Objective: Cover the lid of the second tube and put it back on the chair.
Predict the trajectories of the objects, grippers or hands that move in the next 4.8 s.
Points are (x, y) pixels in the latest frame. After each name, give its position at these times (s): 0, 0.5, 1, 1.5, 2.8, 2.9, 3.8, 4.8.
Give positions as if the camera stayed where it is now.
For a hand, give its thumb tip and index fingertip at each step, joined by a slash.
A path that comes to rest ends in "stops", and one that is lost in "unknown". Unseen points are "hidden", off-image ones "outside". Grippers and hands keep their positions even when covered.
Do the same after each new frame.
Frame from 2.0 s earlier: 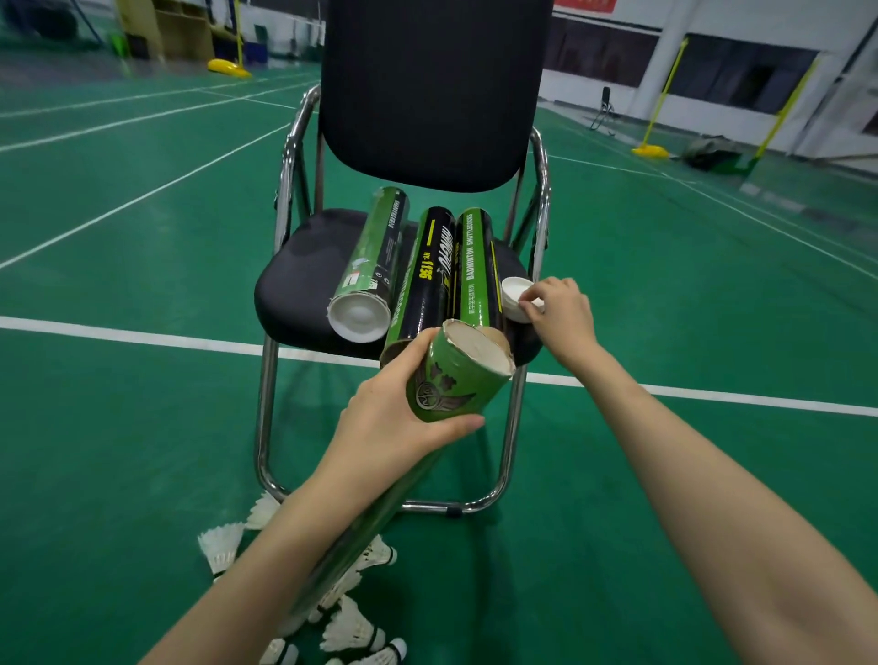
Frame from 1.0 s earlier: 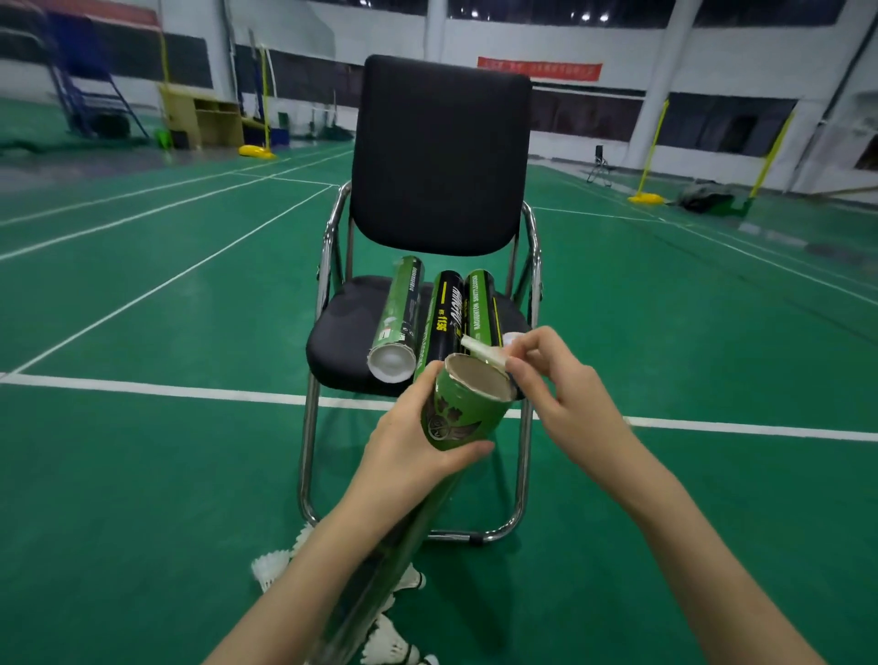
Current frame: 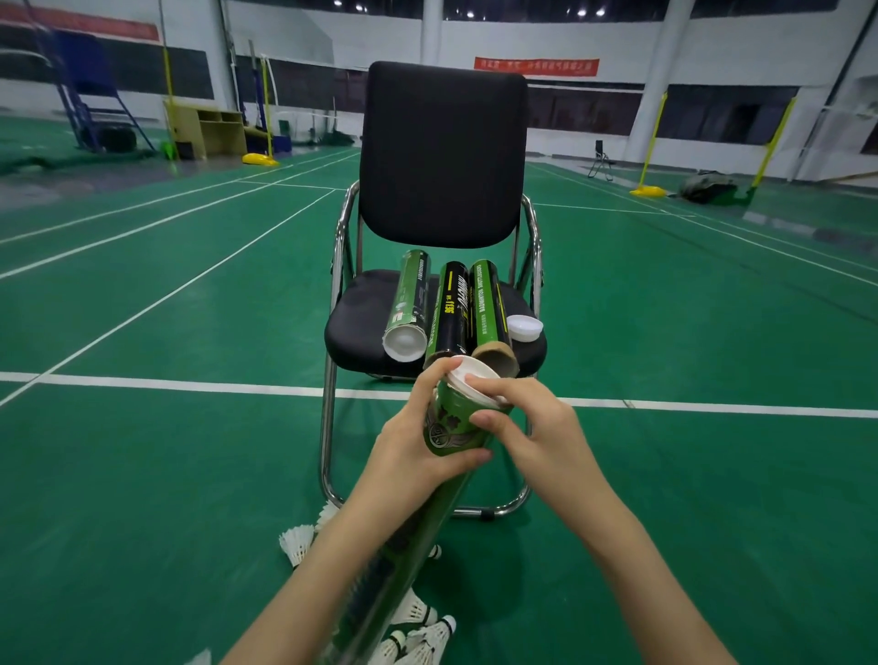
green shuttlecock tube: (409, 528) (408, 520) (417, 523) (414, 515) (393, 309) (382, 304) (354, 280) (367, 289)
white tube lid: (476, 380) (475, 383) (471, 391) (471, 390) (395, 290) (381, 281) (359, 294) (359, 336)
left hand: (494, 459)/(468, 360) (486, 456)/(462, 363) (493, 467)/(464, 371) (483, 461)/(460, 366) (398, 336)/(376, 239) (375, 303)/(365, 234) (352, 321)/(347, 275) (359, 319)/(365, 308)
right hand: (471, 416)/(462, 383) (449, 427)/(461, 348) (446, 419)/(449, 361) (442, 445)/(471, 363) (396, 313)/(393, 266) (389, 304)/(383, 254) (362, 303)/(356, 259) (369, 327)/(363, 305)

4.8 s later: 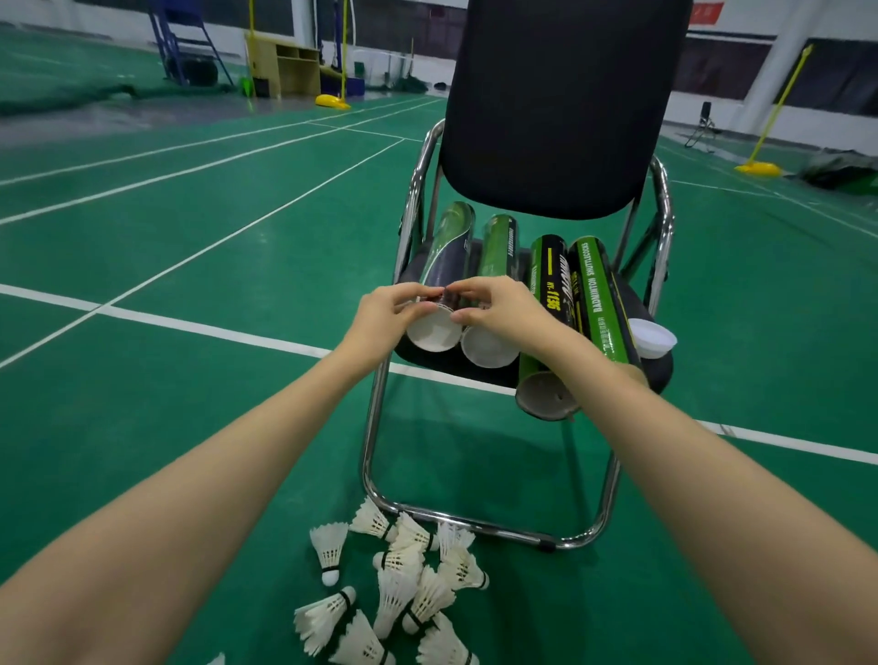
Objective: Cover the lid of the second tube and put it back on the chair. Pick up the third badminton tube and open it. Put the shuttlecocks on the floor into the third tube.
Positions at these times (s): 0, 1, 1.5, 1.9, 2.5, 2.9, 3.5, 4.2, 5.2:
black and green Hangyu tube: (550, 308) (576, 317) (611, 315) (683, 336) outside (425, 559) (345, 600) (302, 650) (293, 661)
white shuttlecock: (443, 646) (443, 646) (443, 646) (443, 646) (443, 646) (443, 646) (443, 646) (443, 646) (475, 623)
left hand: (435, 305)/(444, 291) (559, 428)/(550, 358) (609, 433)/(617, 328) (670, 421)/(685, 298) outside (652, 618)/(670, 436) (467, 648)/(483, 527) outside/(431, 602) outside/(413, 620)
right hand: (448, 318)/(443, 286) (573, 384)/(558, 342) (618, 361)/(601, 324) (729, 365)/(715, 319) outside (643, 521)/(614, 485) (465, 594)/(443, 561) outside/(473, 663) (480, 617)/(484, 618)

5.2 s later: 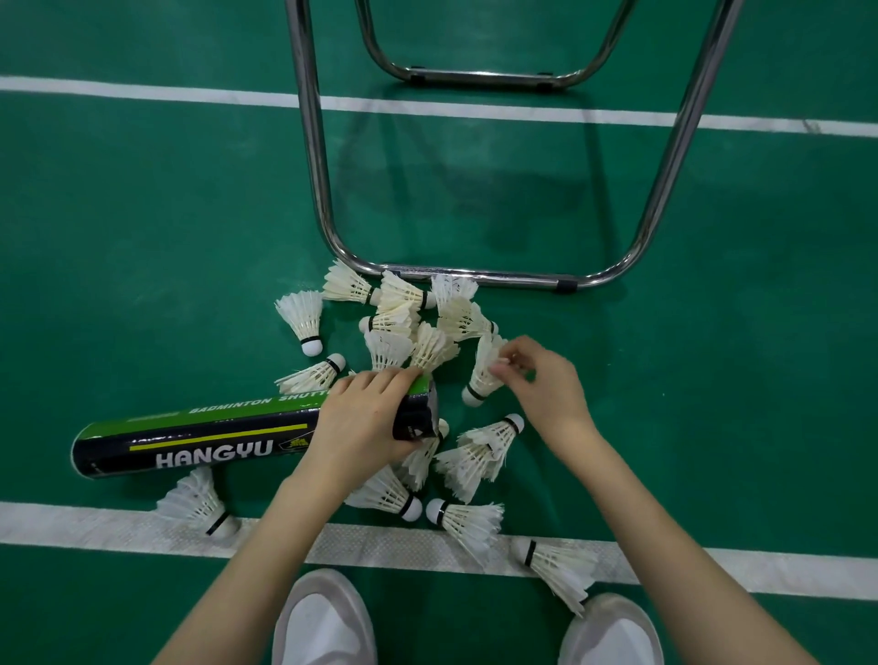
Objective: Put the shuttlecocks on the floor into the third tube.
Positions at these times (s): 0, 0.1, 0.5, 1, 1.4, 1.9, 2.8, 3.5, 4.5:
black and green Hangyu tube: (258, 431) (263, 430) (274, 428) (275, 428) (275, 418) (275, 420) (284, 427) (286, 438) (280, 441)
white shuttlecock: (484, 369) (478, 371) (452, 382) hidden hidden hidden hidden hidden hidden
white shuttlecock: (468, 322) (468, 322) (468, 322) (468, 322) (468, 322) (481, 322) (463, 378) hidden hidden
left hand: (418, 448)/(412, 376) (424, 445)/(416, 371) (433, 435)/(427, 367) (430, 434)/(428, 364) (435, 421)/(423, 348) (435, 425)/(423, 353) (448, 434)/(436, 359) (435, 453)/(441, 381) (437, 464)/(437, 389)
right hand: (491, 363)/(495, 364) (489, 359)/(494, 362) (437, 395)/(438, 389) (431, 409)/(416, 396) (480, 340)/(465, 331) (510, 333)/(493, 321) (464, 388)/(471, 389) (435, 440)/(428, 422) (516, 462)/(522, 419)

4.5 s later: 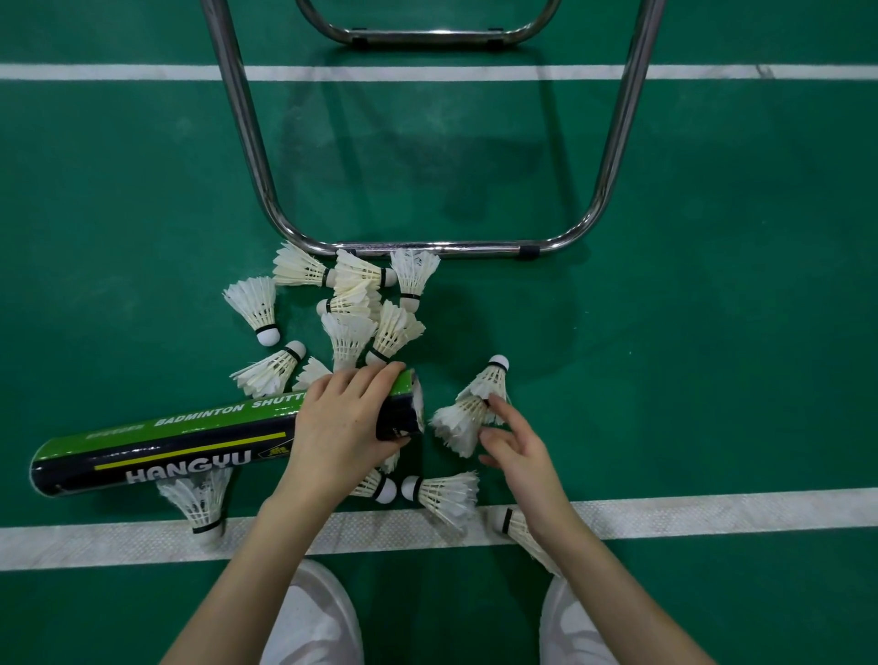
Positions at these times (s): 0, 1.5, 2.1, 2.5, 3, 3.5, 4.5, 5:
black and green Hangyu tube: (229, 436) (230, 438) (238, 442) (254, 444) (255, 444) (256, 437) stops
white shuttlecock: (461, 424) (500, 431) (476, 405) (455, 409) hidden hidden hidden hidden
white shuttlecock: (487, 383) (487, 383) (487, 383) (487, 383) (487, 383) (487, 383) (485, 404) (456, 395)
left hand: (401, 443)/(394, 367) (401, 446)/(394, 372) (407, 454)/(404, 378) (425, 459)/(420, 386) (412, 462)/(420, 384) (425, 448)/(419, 376) (429, 445)/(419, 372) (430, 435)/(419, 360)
right hand: (480, 433)/(484, 389) (509, 454)/(504, 427) (501, 412)/(492, 398) (442, 427)/(442, 404) (415, 440)/(403, 418) (488, 403)/(479, 389) (490, 407)/(489, 389) (434, 399)/(441, 371)

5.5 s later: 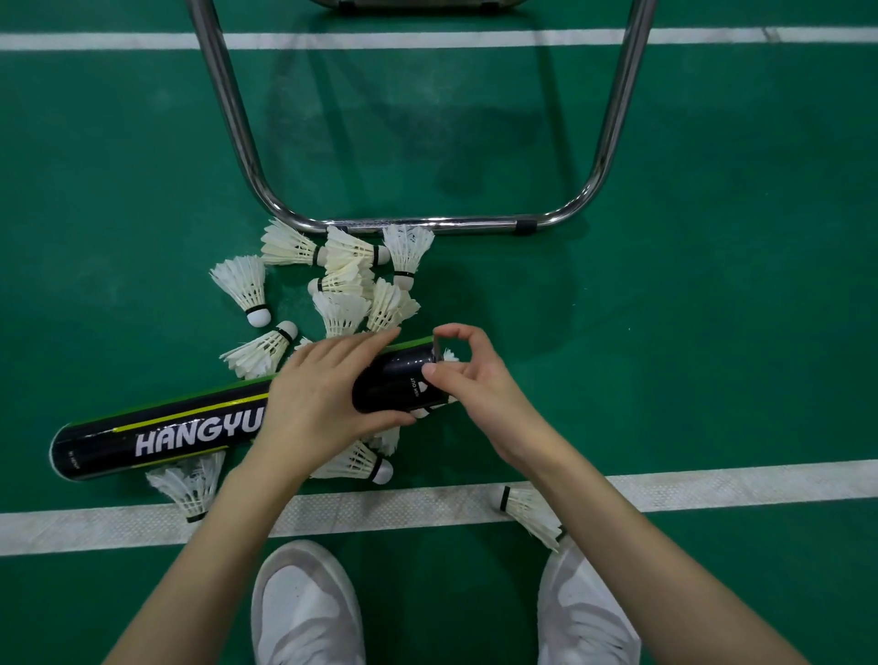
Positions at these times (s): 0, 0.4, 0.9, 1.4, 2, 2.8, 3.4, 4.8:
black and green Hangyu tube: (252, 413) (267, 410) (252, 409) (254, 407) (259, 410) (249, 393) (191, 409) (235, 396)
white shuttlecock: hidden hidden (449, 384) (481, 353) (452, 342) hidden hidden hidden
white shuttlecock: (391, 306) (391, 306) (391, 306) (391, 306) (391, 306) (391, 306) (391, 306) (415, 327)
left hand: (416, 414)/(393, 330) (343, 413)/(319, 353) (331, 414)/(305, 356) (337, 411)/(308, 354) (343, 415)/(313, 358) (335, 405)/(304, 341) (286, 403)/(249, 352) (321, 397)/(282, 346)
right hand: (424, 366)/(430, 332) (439, 363)/(444, 328) (466, 372)/(459, 362) (496, 349)/(499, 340) (446, 356)/(447, 343) (407, 374)/(394, 343) (427, 299)/(421, 281) (391, 358)/(385, 335)

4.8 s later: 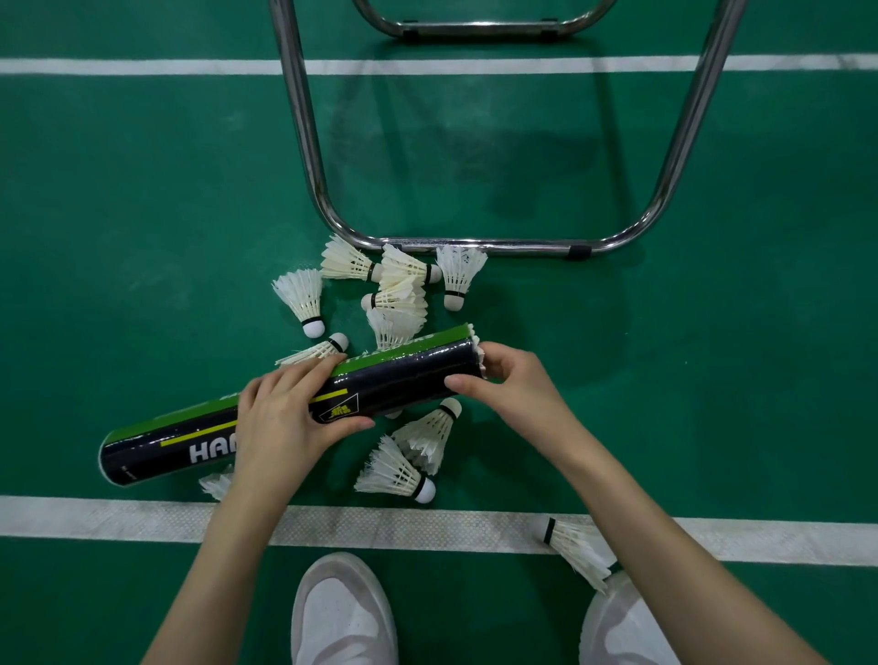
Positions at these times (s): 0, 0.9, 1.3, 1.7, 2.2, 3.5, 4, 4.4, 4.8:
black and green Hangyu tube: (294, 406) (273, 408) (261, 398) (249, 393) (246, 397) (253, 422) (206, 433) (213, 430) (231, 430)
white shuttlecock: (460, 274) (460, 274) (460, 274) (456, 283) (475, 294) hidden hidden hidden hidden
white shuttlecock: (395, 328) (395, 328) (395, 328) (395, 328) (395, 328) (395, 328) (395, 328) (407, 338) (456, 325)
left hand: (375, 414)/(338, 360) (366, 419)/(330, 363) (358, 398)/(316, 346) (341, 390)/(302, 340) (340, 395)/(302, 345) (349, 426)/(314, 372) (305, 421)/(265, 379) (309, 421)/(270, 377) (327, 423)/(289, 378)
right hand: (446, 380)/(442, 357) (447, 378)/(435, 362) (476, 266)/(478, 242) (465, 288)/(472, 259) (484, 296)/(479, 301) (420, 391)/(407, 368) (415, 321)/(400, 302) (413, 341)/(419, 340) (470, 313)/(477, 318)

